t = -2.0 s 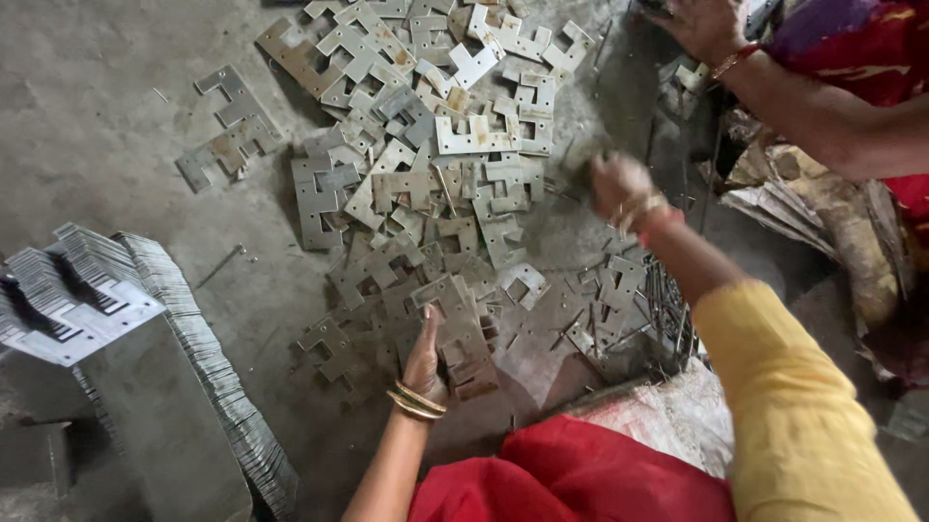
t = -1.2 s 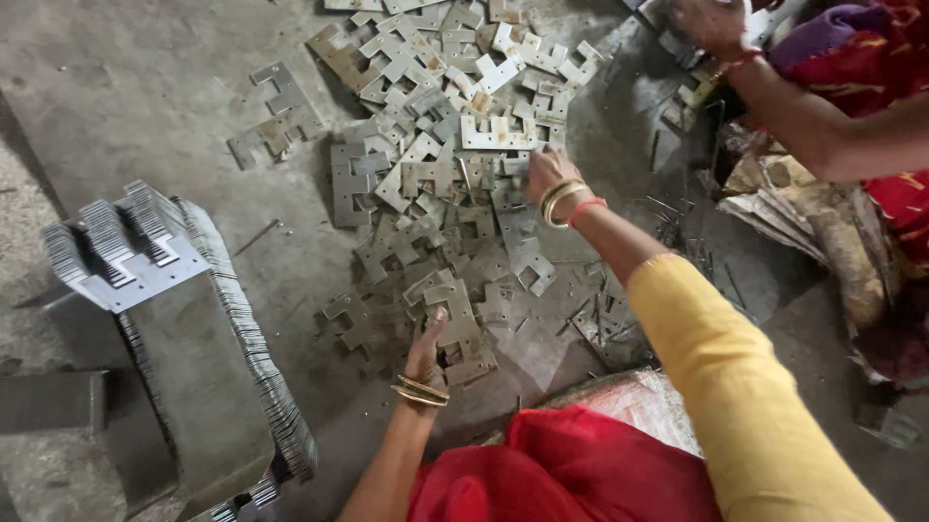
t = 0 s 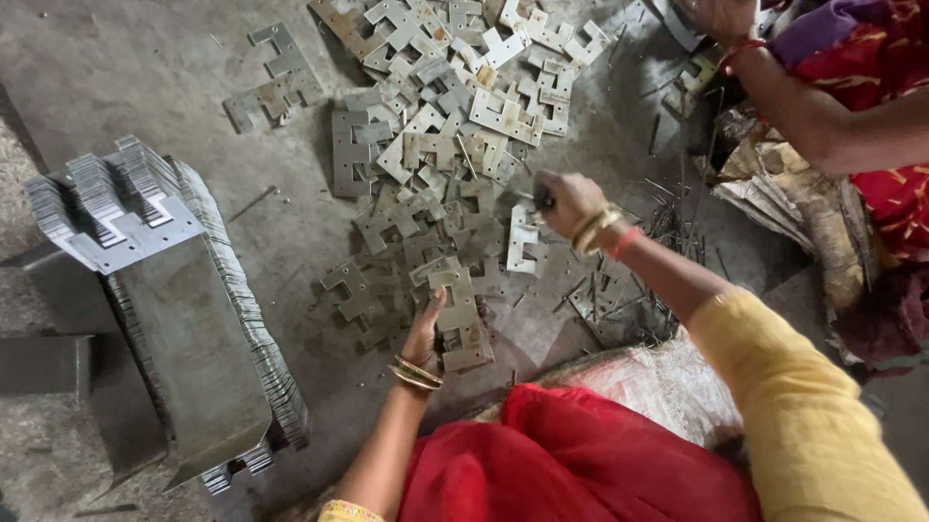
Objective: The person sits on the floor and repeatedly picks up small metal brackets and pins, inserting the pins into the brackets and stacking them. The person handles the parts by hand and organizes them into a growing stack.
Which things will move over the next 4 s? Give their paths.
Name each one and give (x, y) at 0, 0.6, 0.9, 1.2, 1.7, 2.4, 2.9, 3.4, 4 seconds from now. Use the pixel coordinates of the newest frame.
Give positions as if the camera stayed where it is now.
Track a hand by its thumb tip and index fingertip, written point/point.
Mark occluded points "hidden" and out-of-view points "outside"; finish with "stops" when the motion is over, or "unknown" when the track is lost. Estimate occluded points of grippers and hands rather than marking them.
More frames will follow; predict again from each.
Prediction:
stack of notched metal hinge plates: (459, 316) (435, 321) (443, 315) (439, 321) (456, 330) (418, 333) (433, 319) (363, 337) (356, 336)
notched metal hinge plate: (525, 241) (536, 258) (495, 250) hidden hidden hidden hidden hidden hidden
left hand: (438, 286)/(469, 296) (395, 290)/(431, 281) (422, 298)/(452, 292) (413, 301)/(447, 301) (425, 305)/(454, 300) (390, 318)/(427, 315) (388, 299)/(421, 287) (319, 339)/(359, 312) (317, 334)/(353, 311)
right hand: (539, 206)/(543, 200) (545, 230)/(527, 226) (533, 257)/(524, 230) (554, 224)/(533, 203) (530, 244)/(521, 222) (562, 256)/(578, 229) (496, 260)/(477, 254) (453, 263)/(414, 257) (479, 292)/(469, 276)

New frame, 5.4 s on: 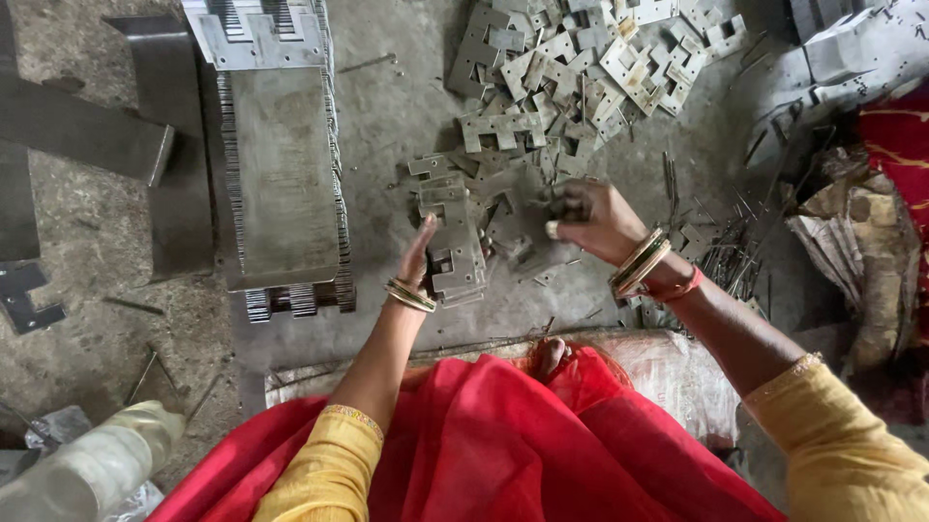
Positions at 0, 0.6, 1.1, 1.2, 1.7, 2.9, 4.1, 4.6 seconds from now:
left hand: (429, 214)/(466, 220) (418, 223)/(455, 222) (438, 229)/(470, 239) (440, 226)/(472, 236) (426, 228)/(451, 227) (431, 220)/(467, 221) (406, 220)/(456, 215) (426, 227)/(455, 219)
right hand: (555, 227)/(552, 197) (583, 215)/(578, 199) (567, 208)/(560, 175) (567, 202)/(563, 176) (542, 207)/(502, 195) (545, 241)/(532, 209) (562, 201)/(573, 188) (552, 236)/(545, 230)

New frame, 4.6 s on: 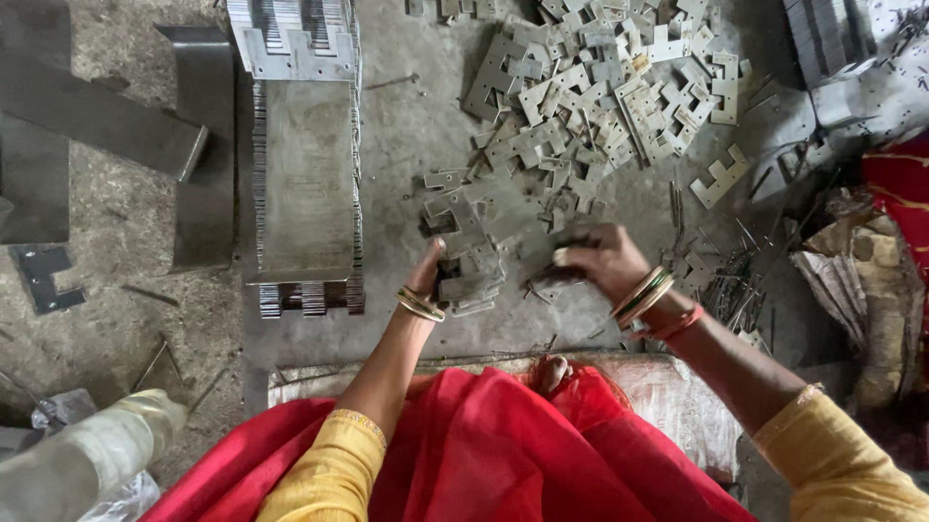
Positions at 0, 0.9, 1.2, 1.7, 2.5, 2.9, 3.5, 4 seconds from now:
stack of notched metal hinge plates: (467, 258) (460, 259) (462, 262) (455, 262) (469, 260) (485, 261) (476, 257) (396, 148)
left hand: (438, 241)/(465, 235) (461, 251)/(468, 238) (458, 250)/(463, 234) (448, 244)/(458, 246) (453, 242)/(471, 241) (467, 247)/(486, 252) (465, 247)/(471, 235) (398, 199)/(387, 122)
right hand: (561, 257)/(553, 251) (483, 264)/(491, 236) (494, 263)/(502, 237) (570, 268)/(551, 255) (581, 253)/(587, 243) (567, 283)/(604, 254) (556, 251)/(555, 223) (413, 194)/(428, 93)

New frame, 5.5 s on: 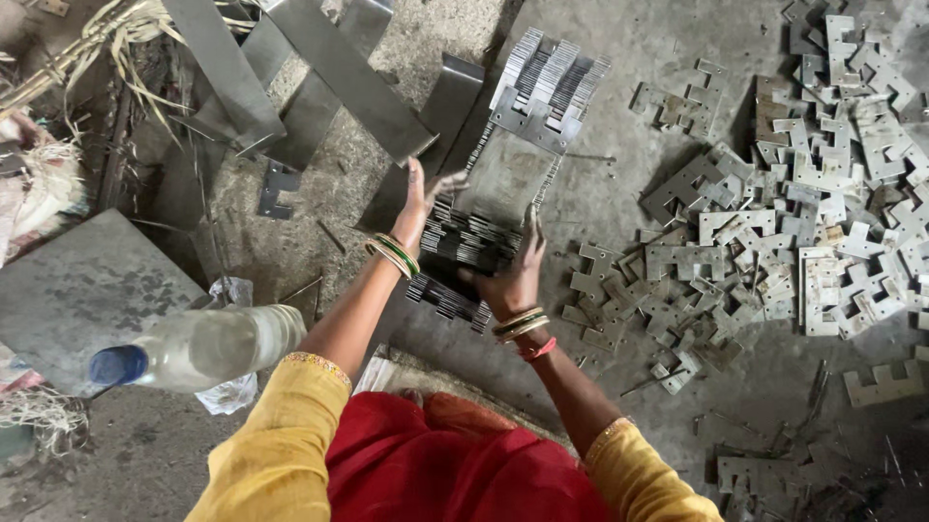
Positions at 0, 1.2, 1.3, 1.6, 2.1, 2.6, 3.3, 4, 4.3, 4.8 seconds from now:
stack of notched metal hinge plates: (472, 242) (535, 143) (540, 127) (545, 145) stops
left hand: (410, 165)/(459, 175) (497, 328)/(473, 299) (501, 327)/(475, 299) (521, 334)/(494, 286) (656, 391)/(640, 370) (680, 411)/(671, 433) (603, 336)/(613, 354) (598, 332)/(611, 357) (592, 334)/(610, 360) (605, 341)/(620, 351)
right hand: (463, 273)/(529, 210) (510, 179)/(549, 116) (525, 161)/(566, 91) (701, 253)/(724, 191) (769, 521)/(759, 493) outside/(738, 500) (664, 390)/(677, 364) (659, 400)/(659, 390) (693, 388)/(705, 357) (694, 387)/(710, 361)

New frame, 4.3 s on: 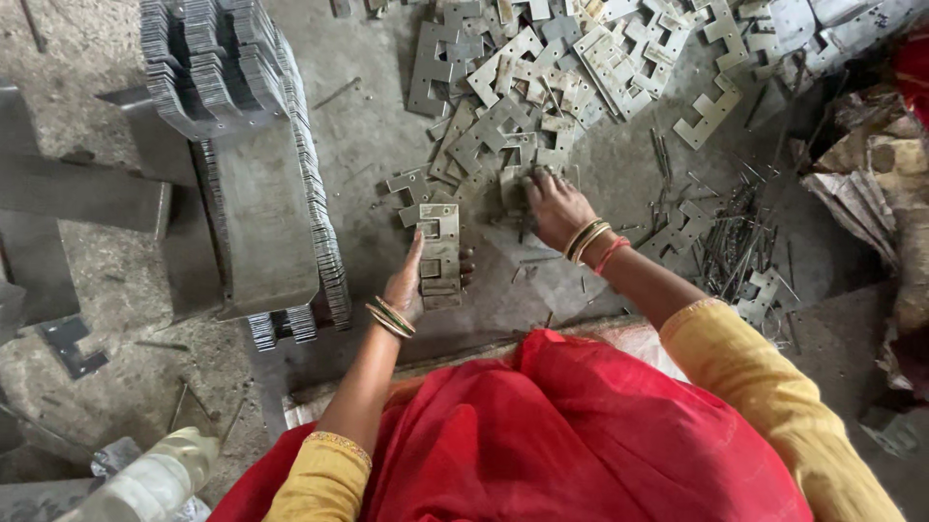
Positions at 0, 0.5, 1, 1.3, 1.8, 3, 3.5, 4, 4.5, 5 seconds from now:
small stack of notched metal hinge plates: (440, 255) (446, 251) (449, 265) (450, 263) (443, 259) (448, 271) (438, 261) (430, 267) (399, 275) (414, 273)
left hand: (416, 232)/(454, 239) (426, 232)/(452, 227) (434, 242)/(453, 236) (420, 228)/(455, 234) (402, 224)/(452, 224) (413, 234)/(442, 233) (397, 228)/(448, 231) (392, 237)/(434, 231) (350, 244)/(398, 235) (388, 248)/(419, 243)
right hand: (536, 209)/(528, 177) (529, 211)/(528, 179) (554, 156)/(578, 144) (526, 206)/(531, 176) (545, 204)/(561, 184) (515, 159)/(474, 128) (500, 193)/(488, 175) (555, 178)/(539, 174) (462, 227)/(431, 211) (488, 241)/(479, 216)

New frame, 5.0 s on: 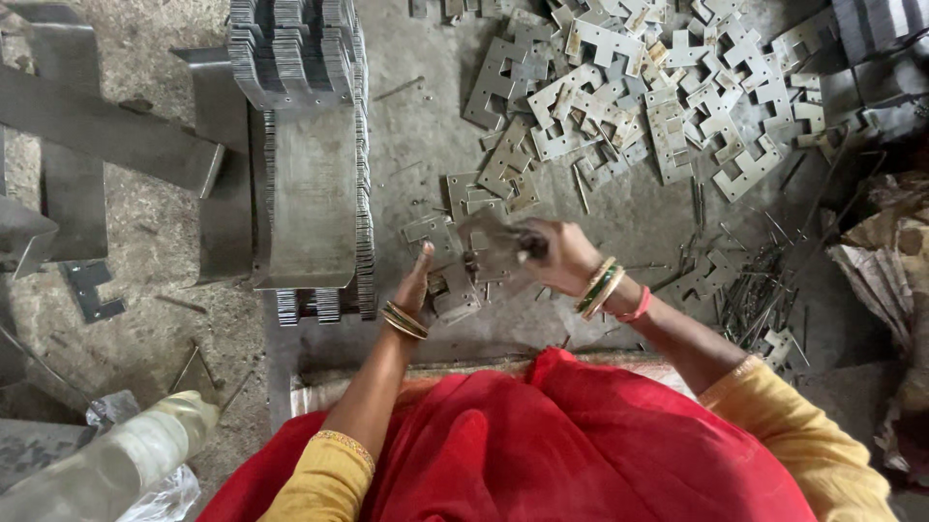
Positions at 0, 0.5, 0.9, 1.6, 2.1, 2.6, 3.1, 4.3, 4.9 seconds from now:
small stack of notched metal hinge plates: (446, 271) (440, 265) (450, 281) (421, 270) (440, 273) (451, 275) (438, 277) stops
left hand: (427, 242)/(453, 244) (419, 243)/(442, 242) (428, 246)/(450, 248) (403, 242)/(421, 240) (424, 240)/(435, 233) (443, 253)/(459, 248) (424, 257)/(440, 256) (380, 247)/(443, 245) (412, 252)/(425, 248)
right hand: (525, 251)/(519, 225) (522, 239)/(549, 204) (524, 252)/(526, 215) (524, 168)/(500, 136) (570, 228)/(576, 198) (571, 225)/(575, 201) (535, 201)/(549, 172) (537, 238)/(512, 220) (539, 267)/(526, 234)

